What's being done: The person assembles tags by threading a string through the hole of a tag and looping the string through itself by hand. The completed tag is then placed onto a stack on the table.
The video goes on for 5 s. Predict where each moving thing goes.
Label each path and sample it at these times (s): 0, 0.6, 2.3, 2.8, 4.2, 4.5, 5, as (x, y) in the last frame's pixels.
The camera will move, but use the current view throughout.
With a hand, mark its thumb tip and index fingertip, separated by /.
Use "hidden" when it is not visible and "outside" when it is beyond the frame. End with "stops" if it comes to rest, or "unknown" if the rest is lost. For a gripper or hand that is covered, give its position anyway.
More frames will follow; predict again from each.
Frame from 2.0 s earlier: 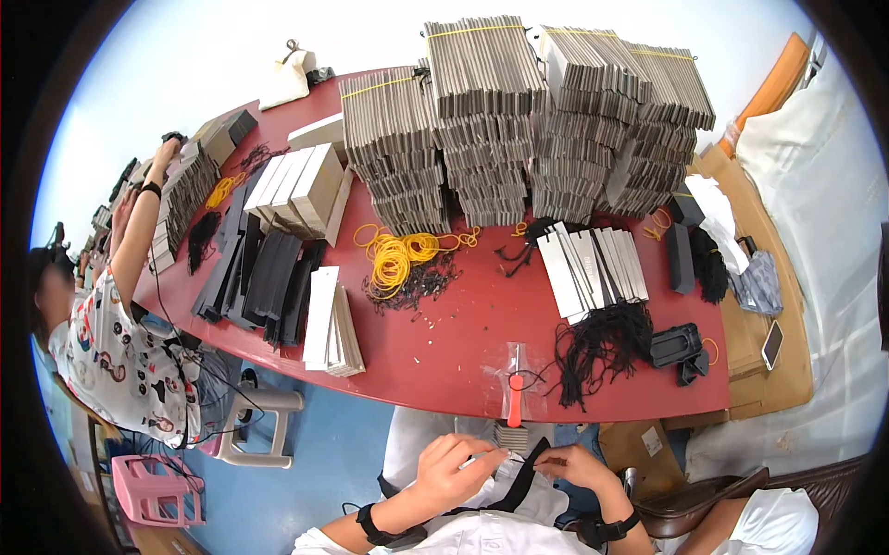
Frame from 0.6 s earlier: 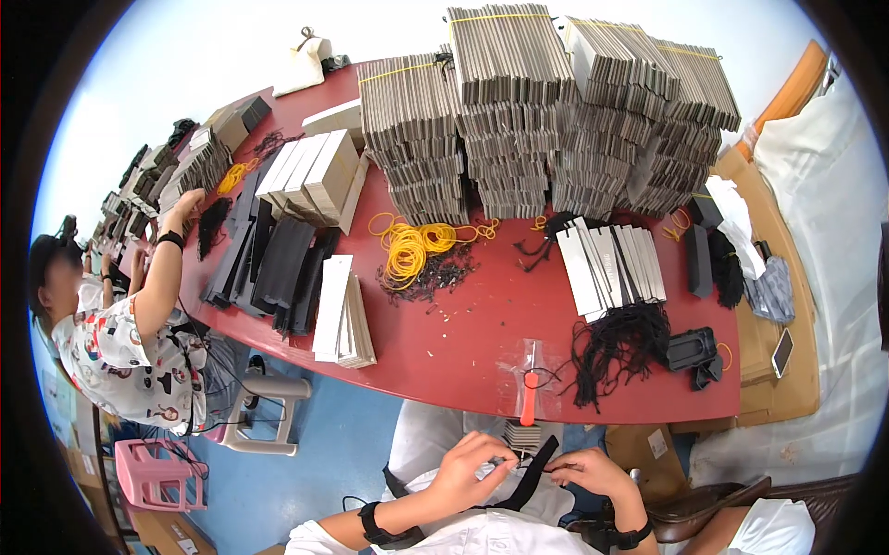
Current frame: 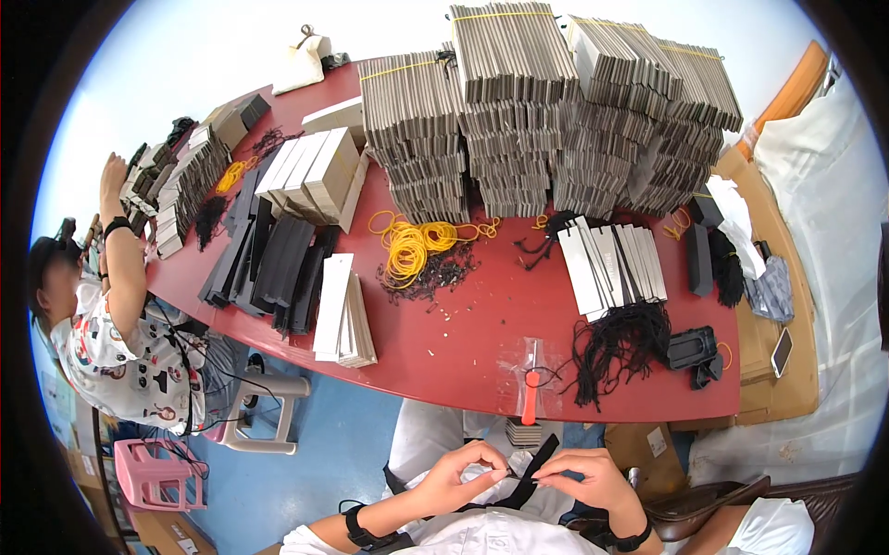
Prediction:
white rectangular tag: hidden hidden (573, 302) (568, 268) stops
left hand: (499, 476)/(503, 472) (504, 477)/(512, 467) (460, 286)/(459, 264) (453, 331)/(458, 320) (450, 318)/(446, 299) (452, 309)/(447, 305) (446, 317)/(445, 314)
right hand: (545, 482)/(538, 474) (515, 477)/(516, 454) (578, 307)/(582, 286) (584, 304)/(588, 287) (540, 379)/(544, 366) (541, 381)/(544, 376) (548, 381)/(549, 375)

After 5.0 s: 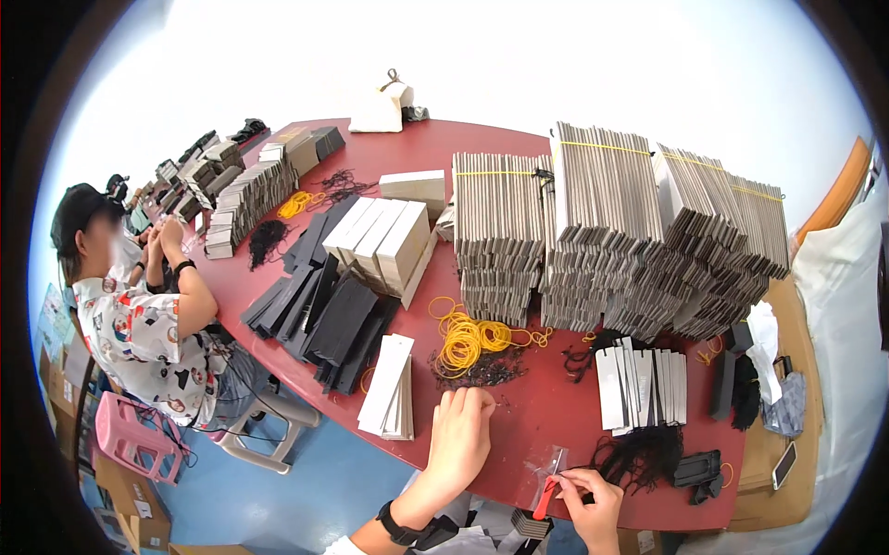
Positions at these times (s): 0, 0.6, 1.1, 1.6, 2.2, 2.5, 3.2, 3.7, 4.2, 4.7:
black string: (556, 476) (530, 472) (518, 478) (512, 489) (515, 491) (517, 491) (509, 490) (539, 477) hidden hidden
left hand: (487, 411)/(487, 408) (508, 469)/(506, 460) (501, 476)/(496, 468) (498, 484)/(495, 479) (507, 492)/(503, 480) (511, 496)/(515, 489) (498, 491)/(495, 488) (494, 485)/(490, 486) outside outside
right hand: (564, 481)/(567, 476) (534, 491)/(550, 472) (521, 491)/(535, 469) (518, 492)/(529, 472) (520, 494)/(519, 487) (523, 497)/(522, 487) (517, 525)/(519, 493) outside outside outside

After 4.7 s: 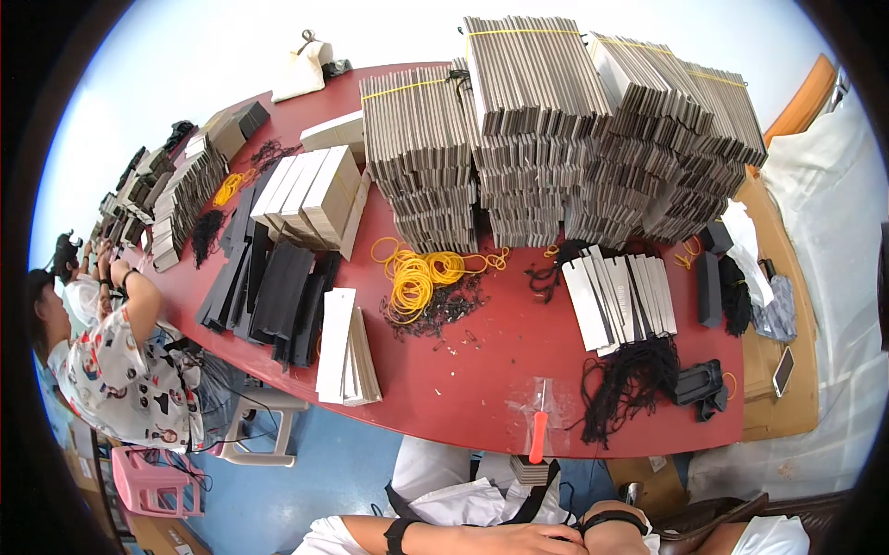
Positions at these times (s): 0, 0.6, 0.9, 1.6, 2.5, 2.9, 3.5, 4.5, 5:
black string: hidden hidden hidden (518, 464) (537, 449) (539, 447) (540, 460) (531, 458) (530, 463)
left hand: outside outside (518, 483)/(509, 478) (513, 474)/(511, 468) (501, 466)/(497, 465) (525, 467)/(530, 460) (534, 475)/(535, 476) (527, 460)/(527, 457) (523, 469)/(523, 468)
right hand: (583, 548)/outside (574, 543)/outside (596, 463)/(600, 461) (515, 481)/(524, 454) (577, 467)/(568, 451) (553, 454)/(559, 451) (542, 449)/(537, 439) (531, 463)/(542, 454) (534, 465)/(534, 454)

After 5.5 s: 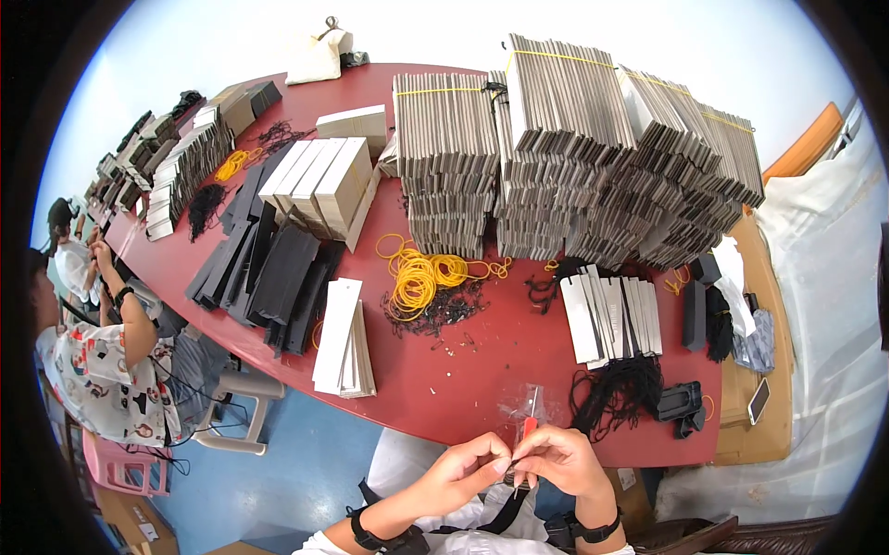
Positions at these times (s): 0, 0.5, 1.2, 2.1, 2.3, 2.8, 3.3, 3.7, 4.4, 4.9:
black string: (513, 462) (556, 452) (522, 447) (506, 461) (498, 463) (492, 463) (490, 456) stops
left hand: (504, 465)/(509, 468) (549, 455)/(550, 460) (503, 445)/(499, 449) (509, 473)/(514, 466) (501, 473)/(506, 468) (487, 467)/(495, 467) (486, 462)/(493, 457) (485, 461)/(493, 455) (489, 454)/(489, 447) (483, 453)/(493, 448)
right hand: (519, 463)/(514, 454) (557, 453)/(563, 449) (535, 446)/(540, 438) (517, 462)/(520, 457) (511, 463)/(514, 454) (499, 465)/(507, 456) (504, 467)/(511, 457) (505, 465)/(504, 451) (508, 452)/(512, 448) (504, 455)/(501, 443)

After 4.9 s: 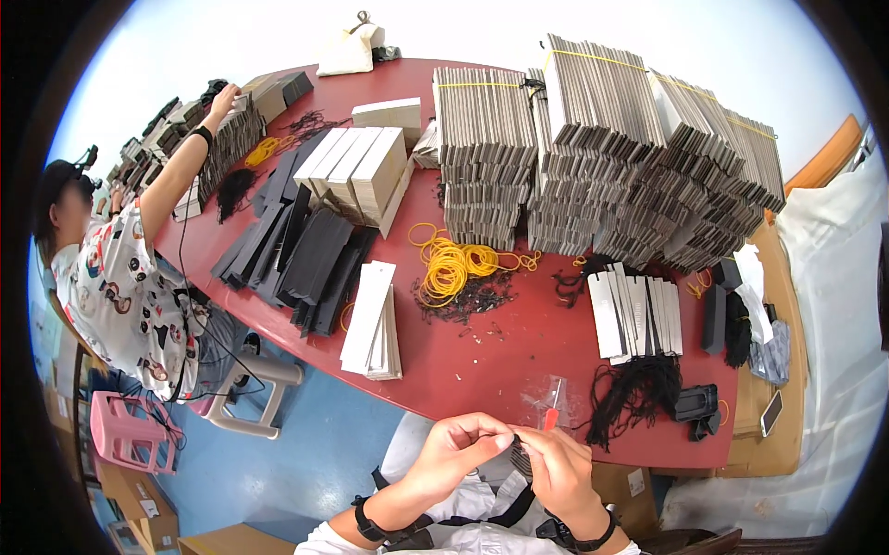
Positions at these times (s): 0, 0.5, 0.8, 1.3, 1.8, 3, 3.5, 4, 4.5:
black string: (515, 438) (513, 437) (512, 437) (513, 437) (518, 441) (516, 448) (513, 456) (519, 451) (526, 468)
left hand: (505, 440)/(514, 436) (508, 442)/(514, 434) (511, 443)/(513, 435) (511, 445)/(514, 440) (513, 444)/(517, 435) (516, 454)/(518, 444) stops
right hand: (525, 444)/(523, 430) (522, 445)/(519, 427) (536, 444)/(530, 430) (529, 450)/(527, 432) (538, 448)/(537, 438) (536, 456)/(535, 447) (534, 464)/(537, 455) (530, 468)/(532, 448) (534, 471)/(540, 462)

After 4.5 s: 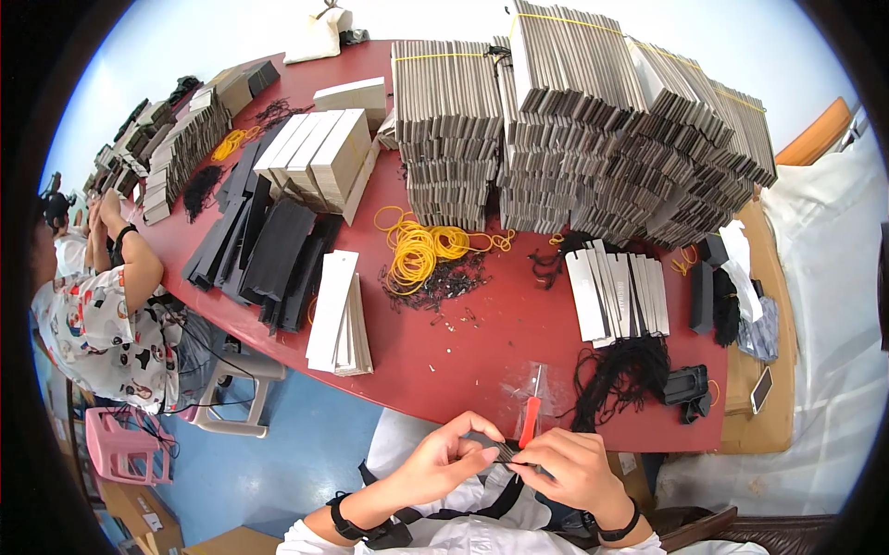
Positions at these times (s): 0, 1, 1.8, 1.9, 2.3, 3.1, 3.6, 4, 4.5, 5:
black string: (508, 462) (544, 484) (551, 473) (551, 470) (537, 474) (528, 479) (527, 481) (517, 498) (507, 500) (481, 467)
left hand: (493, 453)/(502, 442) (494, 483)/(495, 477) (501, 482)/(500, 472) (499, 480)/(500, 471) (487, 473)/(505, 468) (492, 480)/(501, 477) (504, 485)/(504, 475) (489, 497)/(489, 491) (490, 509)/(499, 502) (468, 458)/(478, 438)
right hand: (517, 464)/(523, 456) (589, 492)/(595, 489) (591, 474)/(595, 474) (587, 474)/(591, 473) (560, 480)/(563, 475) (550, 481)/(551, 476) (548, 486)/(547, 481) (547, 511)/(538, 503) (506, 505)/(512, 484) (478, 509)/(472, 482)

